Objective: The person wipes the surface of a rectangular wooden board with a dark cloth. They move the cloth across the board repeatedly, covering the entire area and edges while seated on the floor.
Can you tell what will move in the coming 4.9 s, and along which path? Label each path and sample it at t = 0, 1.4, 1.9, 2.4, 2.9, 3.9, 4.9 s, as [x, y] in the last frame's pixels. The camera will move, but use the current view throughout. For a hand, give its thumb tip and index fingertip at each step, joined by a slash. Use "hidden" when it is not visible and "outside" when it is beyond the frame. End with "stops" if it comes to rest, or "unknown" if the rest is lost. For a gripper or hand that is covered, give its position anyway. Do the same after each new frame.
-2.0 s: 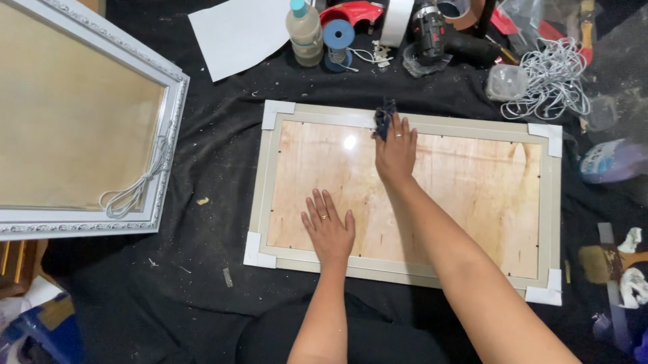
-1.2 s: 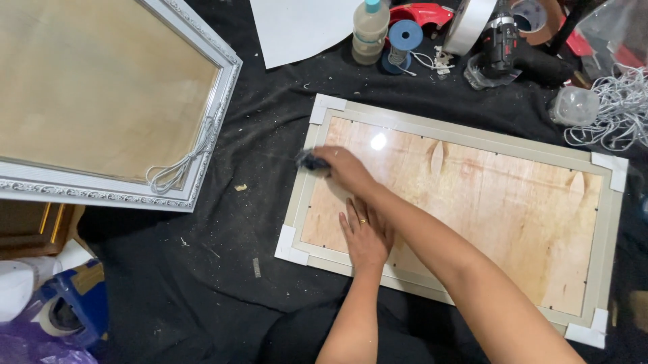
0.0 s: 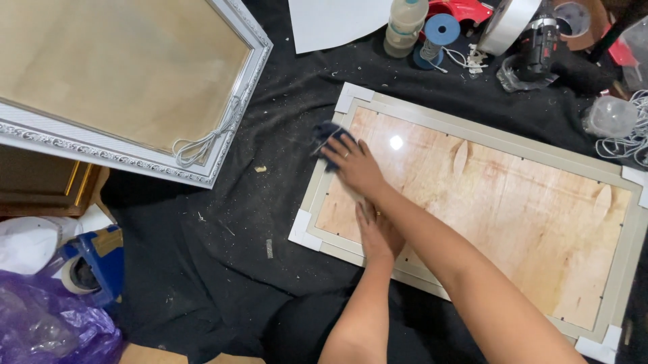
dark denim cloth: [331, 145] [405, 114] [585, 186] [436, 165] [518, 205] [424, 207] [359, 206]
left hand: [402, 233]/[392, 207] [407, 216]/[386, 189] [406, 215]/[386, 190] [407, 218]/[387, 191] [405, 215]/[385, 190] [353, 210]/[354, 203] [345, 197]/[348, 194]
right hand: [339, 169]/[322, 149] [381, 138]/[395, 116] [561, 205]/[581, 187] [407, 187]/[421, 170] [504, 235]/[512, 210] [467, 204]/[446, 190] [331, 237]/[331, 213]

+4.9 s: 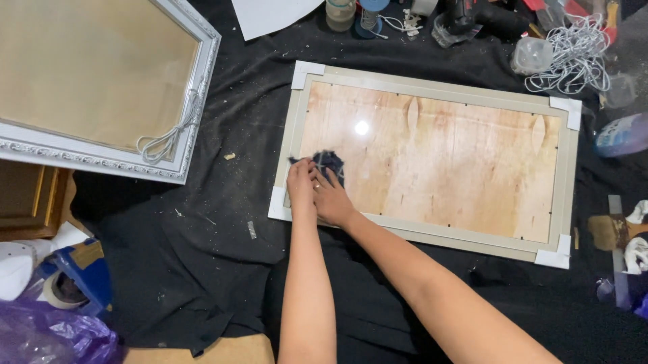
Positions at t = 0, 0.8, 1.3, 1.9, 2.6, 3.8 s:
dark denim cloth: [323, 170] [549, 208] [546, 189] [328, 191] [338, 197] [483, 208]
left hand: [306, 162]/[309, 159] [295, 173]/[274, 173] [292, 167]/[273, 171] [296, 170]/[280, 169] [292, 167]/[282, 167] [387, 185]/[370, 173]
right hand: [301, 203]/[297, 182] [545, 204]/[567, 202] [528, 188]/[548, 176] [311, 209]/[305, 186] [326, 218]/[317, 198] [473, 209]/[481, 196]

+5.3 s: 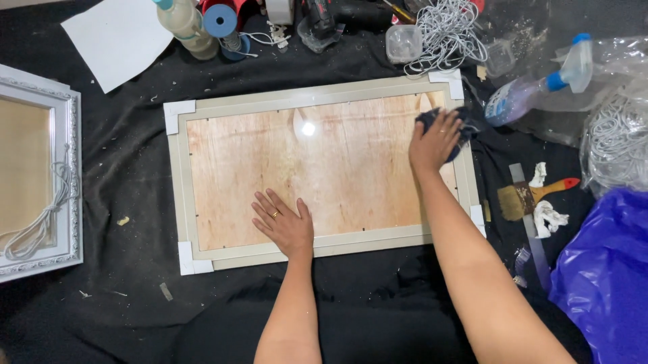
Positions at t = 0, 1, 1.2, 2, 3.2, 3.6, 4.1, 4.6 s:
dark denim cloth: [443, 131] [333, 107] [287, 110] [239, 135] [192, 191] [368, 161] [351, 191] [206, 225]
left hand: [300, 201]/[268, 191] [305, 204]/[273, 194] [306, 207]/[274, 195] [290, 213]/[269, 197] [200, 223]/[200, 214] [208, 216]/[210, 209] [178, 229]/[187, 218] [139, 237]/[148, 225]
right hand: [419, 124]/[446, 111] [301, 118]/[316, 91] [257, 124]/[269, 96] [233, 159]/[220, 141] [184, 218]/[171, 200] [355, 179]/[361, 162] [337, 208]/[341, 193] [196, 266]/[188, 253]

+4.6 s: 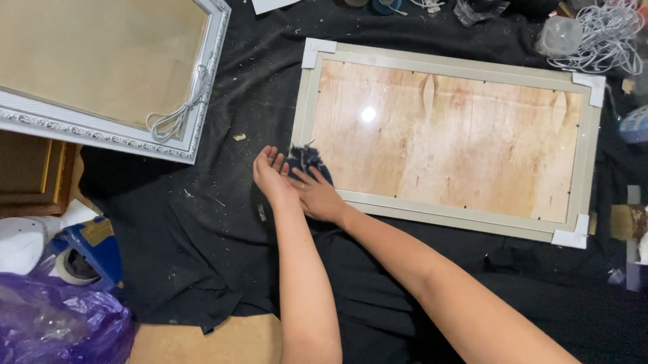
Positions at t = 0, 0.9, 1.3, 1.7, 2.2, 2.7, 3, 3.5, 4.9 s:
dark denim cloth: [307, 167] [423, 197] [500, 199] [439, 193] [538, 192] [334, 163] [368, 136] [531, 148] [502, 96]
left hand: [262, 156]/[268, 148] [329, 163]/[330, 160] [321, 167]/[324, 167] [390, 161]/[385, 155] [377, 178]/[355, 165] [358, 151]/[341, 142] [358, 152]/[337, 141] [376, 162]/[354, 147] [376, 162]/[356, 146]
right hand: [290, 202]/[283, 188] [400, 211]/[404, 189] [489, 202]/[506, 194] [415, 204]/[424, 186] [509, 187]/[522, 183] [337, 189]/[334, 168] [356, 157]/[355, 139] [501, 147]/[515, 141] [468, 96]/[481, 88]

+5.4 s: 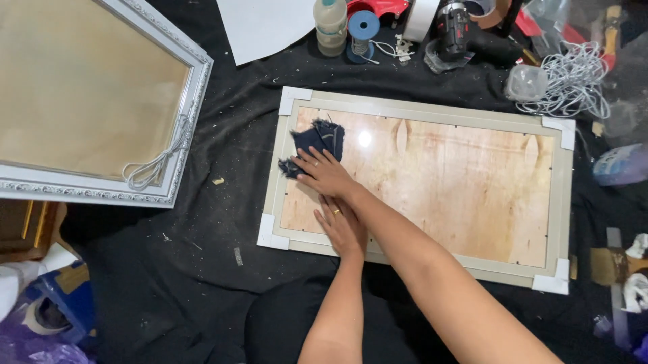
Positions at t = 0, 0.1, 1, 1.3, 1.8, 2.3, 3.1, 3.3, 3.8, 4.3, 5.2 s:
dark denim cloth: [315, 148] [317, 152] [289, 173] [291, 134] [291, 119] [358, 112] [541, 157] [536, 207] [441, 157] [453, 221] [463, 252]
left hand: [354, 210]/[338, 192] [351, 210]/[338, 192] [322, 184]/[296, 162] [319, 140]/[296, 121] [296, 131]/[288, 114] [387, 120]/[377, 105] [558, 191]/[565, 167] [539, 242]/[560, 226] [461, 182]/[458, 160] [453, 243]/[463, 227] [454, 285]/[474, 270]
right hand: [296, 178]/[292, 159] [309, 176]/[302, 153] [444, 221]/[460, 206] [444, 221]/[461, 205] [443, 221]/[459, 206] [439, 220]/[456, 205] [548, 226]/[534, 214] outside [646, 235]/[624, 223] [617, 225]/[587, 216] [574, 210]/[537, 208]

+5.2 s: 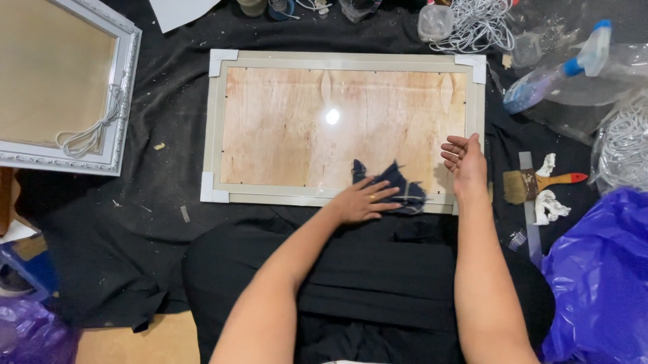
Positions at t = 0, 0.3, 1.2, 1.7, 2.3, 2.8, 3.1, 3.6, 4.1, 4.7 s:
dark denim cloth: [390, 189] [290, 179] [383, 162] [341, 155] [288, 149] [331, 121] [229, 133] [434, 140] [249, 94] [440, 100]
left hand: [383, 219]/[400, 204] [282, 205]/[299, 195] [404, 193]/[410, 169] [360, 173]/[358, 151] [319, 151]/[303, 135] [347, 134]/[342, 113] [253, 132]/[233, 122] [450, 171]/[449, 148] [270, 97]/[250, 84] [463, 123]/[463, 102]
right hand: [478, 135]/[450, 138] [477, 136]/[450, 141] [496, 128]/[465, 130] [490, 131]/[462, 134] [460, 134]/[436, 141] [456, 139]/[436, 147] [438, 141]/[436, 141] [448, 137]/[439, 139] [446, 136]/[431, 138] [454, 135]/[438, 139]

